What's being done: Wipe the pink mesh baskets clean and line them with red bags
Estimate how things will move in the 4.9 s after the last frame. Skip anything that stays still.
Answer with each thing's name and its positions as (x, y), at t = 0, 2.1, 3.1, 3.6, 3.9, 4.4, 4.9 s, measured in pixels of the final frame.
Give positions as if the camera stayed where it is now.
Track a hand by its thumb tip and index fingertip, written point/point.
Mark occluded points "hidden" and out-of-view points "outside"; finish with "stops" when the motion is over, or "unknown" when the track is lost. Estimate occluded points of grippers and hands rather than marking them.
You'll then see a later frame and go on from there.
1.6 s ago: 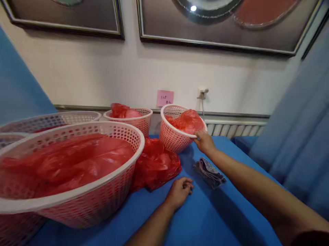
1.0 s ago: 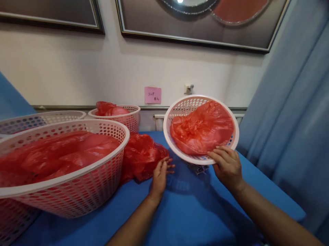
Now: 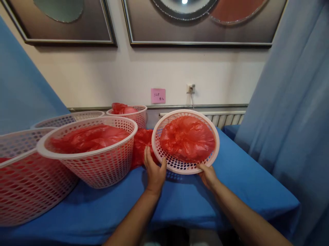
pink mesh basket: (186, 142) (182, 150) (187, 150) (209, 138) (209, 139) (204, 139) (204, 140)
filled red plastic bag: (187, 139) hidden (181, 141) (165, 127) (159, 122) (151, 115) (154, 131)
right hand: (195, 166)/(195, 159) (196, 166)/(195, 157) (197, 167)/(199, 156) (203, 163)/(205, 155) stops

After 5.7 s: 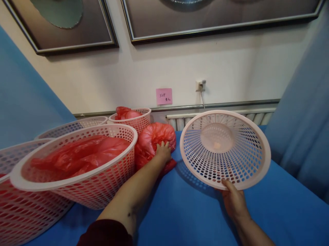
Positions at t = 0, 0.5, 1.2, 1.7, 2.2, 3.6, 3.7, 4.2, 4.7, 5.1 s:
pink mesh basket: (223, 148) (219, 146) (208, 142) (200, 132) (221, 146) (202, 143) (204, 141) (204, 144) (205, 150) (205, 147)
filled red plastic bag: (156, 140) (163, 134) stops
grey cleaning cloth: hidden hidden (222, 172) (204, 162) (273, 160) (230, 139) (215, 148) (221, 148) (244, 139) (223, 153)
left hand: (172, 157)/(173, 149) (177, 161)/(178, 152) (209, 153)/(199, 143) (196, 157)/(189, 145) (214, 171)/(211, 165) (206, 174)/(209, 166) (206, 177)/(212, 168) (214, 187)/(211, 163) (208, 191)/(214, 178) (209, 190)/(214, 169)

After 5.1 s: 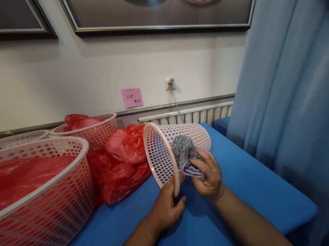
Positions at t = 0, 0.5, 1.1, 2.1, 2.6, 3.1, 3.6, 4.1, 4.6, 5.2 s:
grey cleaning cloth: (186, 156) (213, 134) (208, 135) (195, 140) (208, 136) (191, 145) (181, 157) (201, 137) (208, 135) (184, 163)
right hand: (194, 173)/(188, 163) (212, 145)/(212, 135) (208, 148)/(206, 137) (199, 157)/(198, 143) (207, 148)/(207, 136) (199, 161)/(195, 149) (190, 174)/(185, 160) (203, 152)/(204, 139) (208, 148)/(209, 136) (194, 185)/(187, 174)

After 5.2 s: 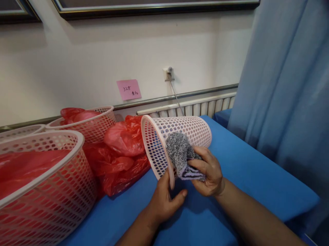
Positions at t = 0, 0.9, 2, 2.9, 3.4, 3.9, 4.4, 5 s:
pink mesh basket: (174, 142) (175, 141) (173, 145) (173, 150) (171, 146) (175, 141) (171, 144) (173, 142)
grey cleaning cloth: (183, 156) (182, 152) (214, 128) (200, 130) (202, 129) (180, 150) (207, 133) (179, 155)
left hand: (184, 189)/(181, 164) (176, 187)/(184, 166) (185, 184)/(187, 164) (190, 197)/(191, 170) (179, 184)/(180, 165) (178, 187)/(186, 172) (181, 186)/(185, 167) (174, 179)/(172, 163)
right hand: (193, 178)/(186, 167) (191, 170)/(185, 158) (211, 138)/(212, 128) (207, 147)/(204, 136) (207, 144)/(204, 134) (191, 170)/(182, 162) (200, 138)/(207, 136) (187, 167)/(182, 160)

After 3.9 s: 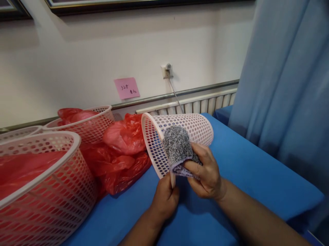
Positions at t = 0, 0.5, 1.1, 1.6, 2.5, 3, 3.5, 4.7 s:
pink mesh basket: (175, 139) (171, 143) (172, 141) (170, 144) (176, 145) (181, 141) (171, 143) (171, 143)
grey cleaning cloth: (179, 150) (207, 131) (178, 154) (206, 125) (193, 142) (183, 164) (201, 135) (190, 149)
left hand: (178, 187)/(186, 171) (181, 186)/(185, 166) (173, 178)/(171, 162) (175, 188)/(177, 190) (180, 196)/(192, 181) (182, 183)/(184, 170) (180, 178)/(183, 166) (186, 188)/(186, 164)
right hand: (191, 170)/(181, 162) (200, 137)/(207, 134) (187, 166)/(181, 159) (207, 140)/(205, 127) (201, 158)/(196, 150) (198, 174)/(187, 165) (206, 144)/(205, 132) (195, 168)/(188, 156)

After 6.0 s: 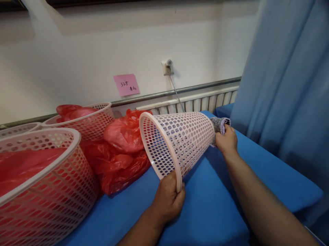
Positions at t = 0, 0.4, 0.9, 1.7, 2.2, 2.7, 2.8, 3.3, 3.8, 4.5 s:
pink mesh basket: (177, 144) (177, 140) (176, 147) (173, 146) (176, 142) (173, 147) (173, 147) (172, 146) (175, 142) (180, 136)
grey cleaning cloth: (220, 127) (194, 160) (217, 125) (215, 124) (196, 158) (215, 125) (205, 130) (208, 127) (189, 147) (198, 136)
left hand: (184, 187)/(191, 178) (185, 192)/(197, 180) (190, 197)/(195, 170) (189, 186)/(189, 175) (193, 191)/(198, 183) (193, 197)/(197, 174) (198, 202)/(195, 170) (188, 191)/(191, 173) unknown
right hand: (217, 133)/(220, 123) (199, 173)/(193, 166) (215, 133)/(217, 122) (213, 135)/(213, 123) (199, 176)/(193, 168) (216, 135)/(216, 123) (209, 146)/(207, 132) (211, 138)/(208, 125) (196, 160)/(190, 148) (202, 151)/(200, 136)

